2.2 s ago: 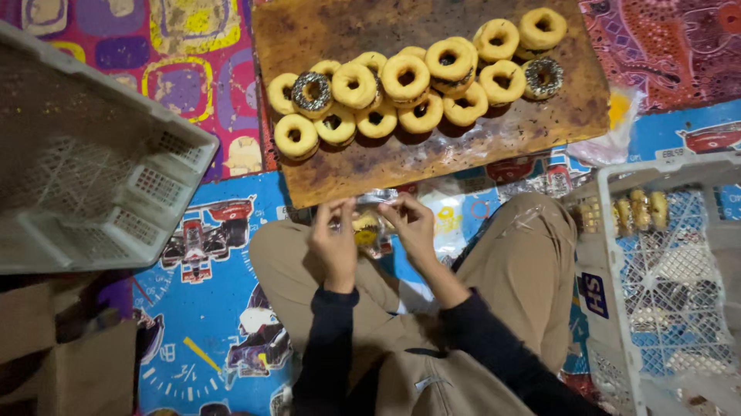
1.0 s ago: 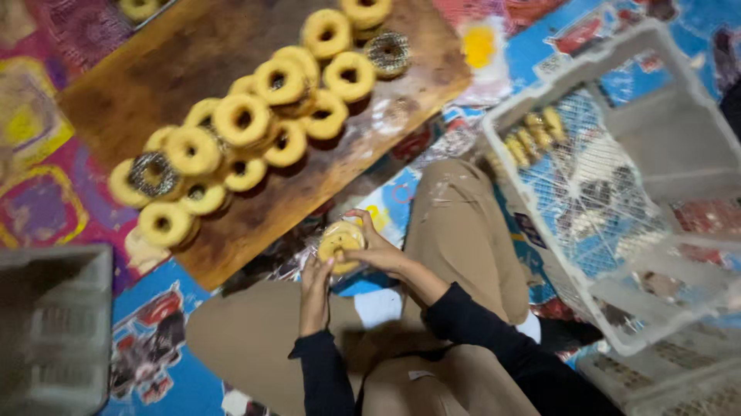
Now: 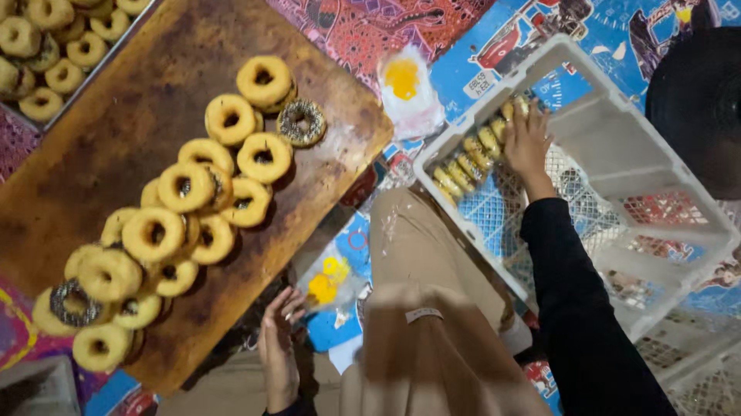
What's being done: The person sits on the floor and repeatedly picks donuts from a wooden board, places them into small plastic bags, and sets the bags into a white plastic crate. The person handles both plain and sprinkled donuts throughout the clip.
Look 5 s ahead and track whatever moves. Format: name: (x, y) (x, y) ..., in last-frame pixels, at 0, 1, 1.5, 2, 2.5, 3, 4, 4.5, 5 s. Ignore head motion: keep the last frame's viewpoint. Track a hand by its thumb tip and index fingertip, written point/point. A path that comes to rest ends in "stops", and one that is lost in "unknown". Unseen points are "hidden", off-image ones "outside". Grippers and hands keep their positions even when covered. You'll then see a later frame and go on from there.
wrapped sprinkled donut: (518, 111) (525, 135) stops
chocolate sprinkled donut: (185, 187) (185, 187) (185, 187) (185, 187) (191, 181) (231, 400) outside outside (226, 401)
clear plastic bag with yellow logo: hidden (335, 278) (327, 291) (327, 285) (212, 365) (179, 348) outside (256, 414) (230, 387)
left hand: (267, 318)/(287, 293) (346, 303)/(328, 291) (324, 286)/(336, 287) (333, 349)/(296, 321) (185, 384)/(182, 361) (129, 383)/(141, 345) (264, 415)/(249, 413) outside outside
right hand: (510, 131)/(522, 111) (311, 239)/(296, 223) (340, 327)/(325, 322) (323, 315)/(317, 277) (201, 202)/(181, 165) (271, 402)/(265, 348) outside/(220, 413) (334, 346)/(305, 359) (247, 355)/(244, 349)

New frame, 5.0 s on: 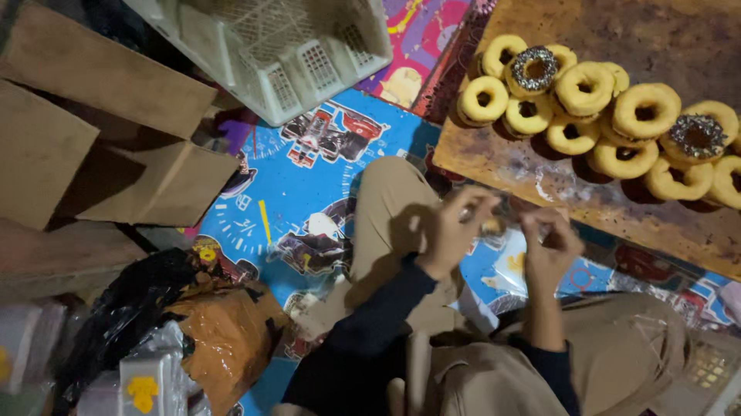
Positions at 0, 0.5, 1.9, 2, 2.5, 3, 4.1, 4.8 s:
chocolate sprinkled donut: (492, 222) (468, 231) (507, 226) (507, 226) (507, 226) (507, 226) (507, 226) hidden
chocolate sprinkled donut: (646, 111) (646, 111) (633, 120) (647, 119) (547, 220) (570, 324) (456, 226) (495, 233)
clear plastic bag with yellow logo: (496, 220) (467, 231) (507, 226) (507, 226) (507, 226) (507, 226) (507, 226) hidden
clear plastic bag with yellow logo: hidden (525, 262) (487, 193) (483, 185) (554, 220) (576, 328) (457, 226) (495, 233)
left hand: (491, 206)/(489, 200) (455, 227)/(449, 227) (456, 174)/(468, 167) (455, 172)/(470, 167) (520, 200)/(537, 184) (561, 262)/(569, 257) (442, 220)/(427, 227) (541, 247)/(540, 228)
right hand: (522, 224)/(524, 219) (508, 265)/(505, 272) (612, 139)/(664, 112) (612, 139)/(671, 106) (545, 263)/(634, 233) (584, 304)/(603, 258) (464, 245)/(453, 251) (539, 263)/(540, 263)

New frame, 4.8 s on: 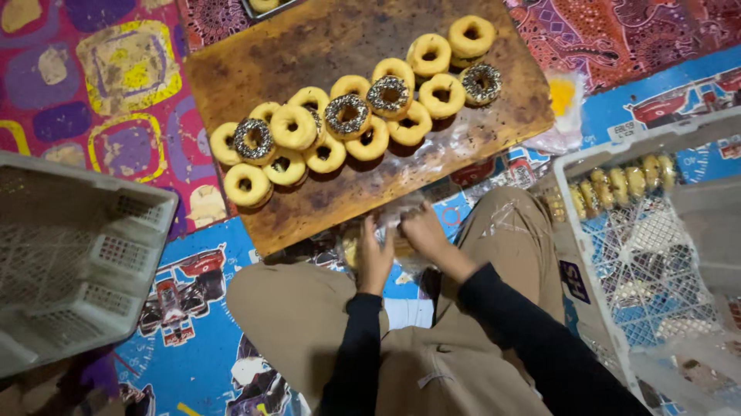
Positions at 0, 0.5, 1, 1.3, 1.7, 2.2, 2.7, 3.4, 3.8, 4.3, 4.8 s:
chocolate sprinkled donut: hidden hidden hidden hidden hidden hidden hidden hidden hidden (361, 257) (404, 285)
chocolate sprinkled donut: (353, 251) (353, 251) (353, 251) (353, 251) (353, 251) (353, 251) (353, 251) (353, 251) (353, 253) (363, 251) (410, 274)
chocolate sprinkled donut: (389, 96) (389, 96) (392, 107) (367, 239) (342, 244) (391, 313) (340, 299) (316, 308) (374, 260) (364, 243) (408, 263)
clear plastic bag with yellow logo: (353, 251) (353, 251) (353, 251) (353, 251) (353, 251) (353, 251) (353, 251) (353, 251) (353, 253) (364, 251) (414, 275)
clear plastic bag with yellow logo: (397, 225) (380, 228) (300, 218) (319, 224) (331, 235) (391, 310) (339, 300) (315, 308) (373, 260) (364, 243) (412, 263)
left hand: (391, 226)/(378, 214) (356, 234)/(363, 213) (264, 223)/(285, 205) (294, 222)/(303, 195) (332, 231)/(329, 196) (381, 297)/(368, 290) (337, 312)/(334, 306) (294, 324)/(291, 325) (334, 232)/(331, 239) (361, 241)/(341, 237) (416, 285)/(395, 245)
right hand: (408, 231)/(410, 229) (393, 294)/(380, 247) (394, 132)/(417, 107) (388, 273)/(401, 240) (362, 274)/(359, 240) (406, 289)/(392, 274) (462, 209)/(455, 194) (339, 304)/(342, 312) (375, 259)/(384, 256) (367, 251)/(381, 246) (407, 299)/(423, 251)

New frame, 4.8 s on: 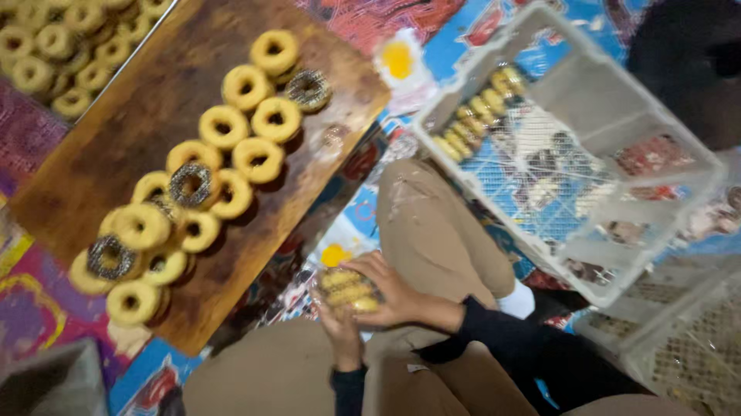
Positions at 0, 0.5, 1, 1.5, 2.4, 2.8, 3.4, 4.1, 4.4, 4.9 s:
chocolate sprinkled donut: (354, 302) (447, 308) (480, 167) (505, 185) stops
chocolate sprinkled donut: (350, 291) (445, 293) (487, 161) (499, 179) stops
chocolate sprinkled donut: (345, 281) (437, 279) (492, 155) (496, 173) stops
chocolate sprinkled donut: (192, 185) (192, 185) (192, 185) (192, 185) (192, 185) (192, 185) (204, 189) (247, 327) (231, 329) (240, 316)
clear plastic bag with yellow logo: (350, 291) (448, 292) (487, 161) hidden hidden hidden hidden hidden hidden hidden
clear plastic bag with yellow logo: (345, 281) (433, 280) hidden hidden hidden hidden hidden hidden hidden hidden
clear plastic bag with yellow logo: hidden hidden hidden (339, 261) (350, 271) (345, 267) (235, 318) (238, 306) (220, 301) (225, 300)
left hand: (355, 300)/(325, 271) (444, 326)/(407, 257) (337, 301)/(331, 265) (317, 311)/(312, 304) (343, 262)/(347, 258) (363, 284)/(365, 265) (204, 339)/(208, 322) (206, 336)/(206, 301) (197, 338)/(181, 308) (198, 334)/(162, 307)
right hand: (356, 316)/(348, 265) (431, 317)/(426, 267) (473, 174)/(499, 148) (402, 190)/(397, 188) (369, 288)/(360, 284) (376, 297)/(365, 294) (227, 206)/(222, 145) (276, 332)/(260, 271) (266, 334)/(240, 280) (271, 329)/(245, 277)

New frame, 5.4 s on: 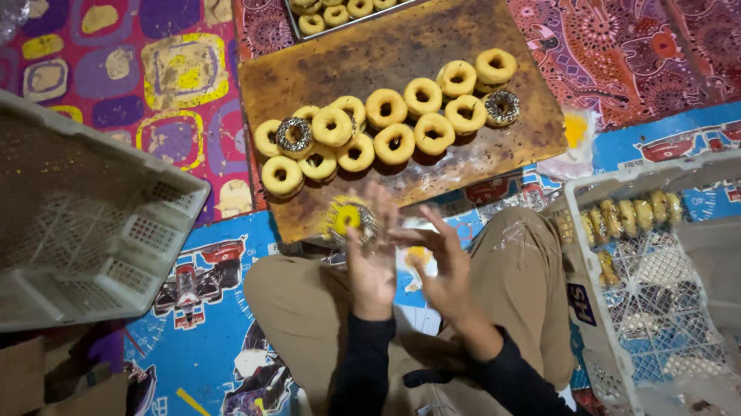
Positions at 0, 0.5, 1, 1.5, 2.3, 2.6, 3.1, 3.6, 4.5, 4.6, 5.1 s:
chocolate sprinkled donut: (351, 222) (437, 294) (402, 269) (350, 264) (369, 249) stops
chocolate sprinkled donut: (500, 107) (500, 107) (500, 107) (500, 107) (500, 107) (500, 107) (500, 107) (500, 107) (452, 215) (453, 222) (418, 223)
clear plastic bag with yellow logo: (350, 220) (437, 293) (402, 269) (350, 264) (369, 249) stops
clear plastic bag with yellow logo: hidden hidden hidden (423, 249) (410, 253) (411, 250) (435, 251) (376, 223) (417, 216) (416, 216) (401, 215)
left hand: (348, 235)/(355, 194) (414, 288)/(405, 279) (394, 297)/(396, 281) (329, 247)/(325, 246) (398, 247)/(390, 235) (401, 238)/(400, 235) (449, 250)/(454, 247) (355, 210)/(362, 206) (400, 212)/(421, 195) (389, 209)/(410, 194) (388, 216)/(398, 183)
right hand: (400, 247)/(419, 207) (458, 264)/(449, 231) (442, 288)/(432, 279) (363, 246)/(362, 245) (420, 230)/(420, 223) (422, 232)/(421, 230) (450, 269)/(442, 255) (483, 175)/(490, 145) (461, 240)/(480, 213) (456, 243)/(475, 218) (437, 248)/(434, 216)

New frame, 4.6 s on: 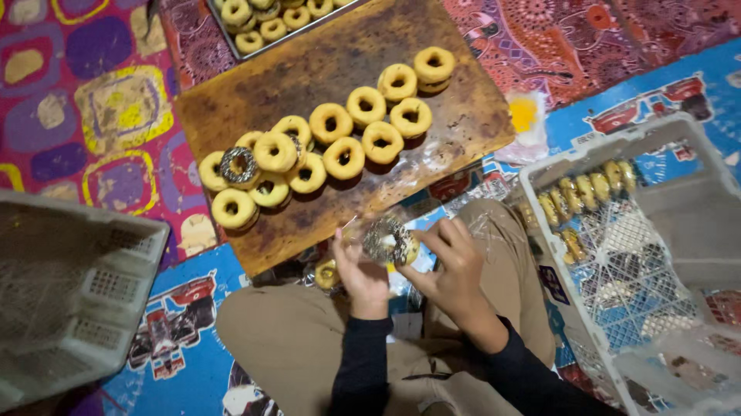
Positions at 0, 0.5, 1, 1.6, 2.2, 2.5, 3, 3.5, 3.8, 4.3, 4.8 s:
chocolate sprinkled donut: (390, 242) (358, 246) (361, 237) (365, 263) (318, 338) (302, 274) (338, 268) (323, 279) (323, 279) (323, 279) hidden
chocolate sprinkled donut: (274, 151) (274, 151) (274, 151) (274, 151) (274, 151) (274, 151) (274, 151) (274, 151) (274, 151) (252, 157) (277, 279)
clear plastic bag with yellow logo: (365, 235) (339, 241) (360, 236) (365, 267) (319, 338) (302, 274) (338, 268) (323, 279) (323, 279) (323, 279) hidden
clear plastic bag with yellow logo: hidden hidden hidden hidden (396, 253) (396, 253) (393, 261) (384, 256) (347, 259) (205, 295) (265, 273)
left hand: (337, 232)/(357, 213) (329, 243)/(340, 205) (338, 250)/(347, 223) (343, 295)/(339, 291) (283, 306)/(283, 301) (292, 307)/(290, 312) (327, 272)/(322, 273) (382, 256)/(381, 249) (339, 275)/(321, 248) (191, 298)/(206, 281) (251, 281)/(254, 249)
right hand: (400, 260)/(414, 233) (382, 268)/(374, 237) (375, 266)/(372, 250) (388, 290)/(379, 285) (391, 294)/(378, 256) (332, 291)/(334, 292) (398, 247)/(400, 240) (398, 273)/(388, 266) (359, 283)/(357, 237) (260, 177)/(267, 142) (305, 289)/(308, 238)

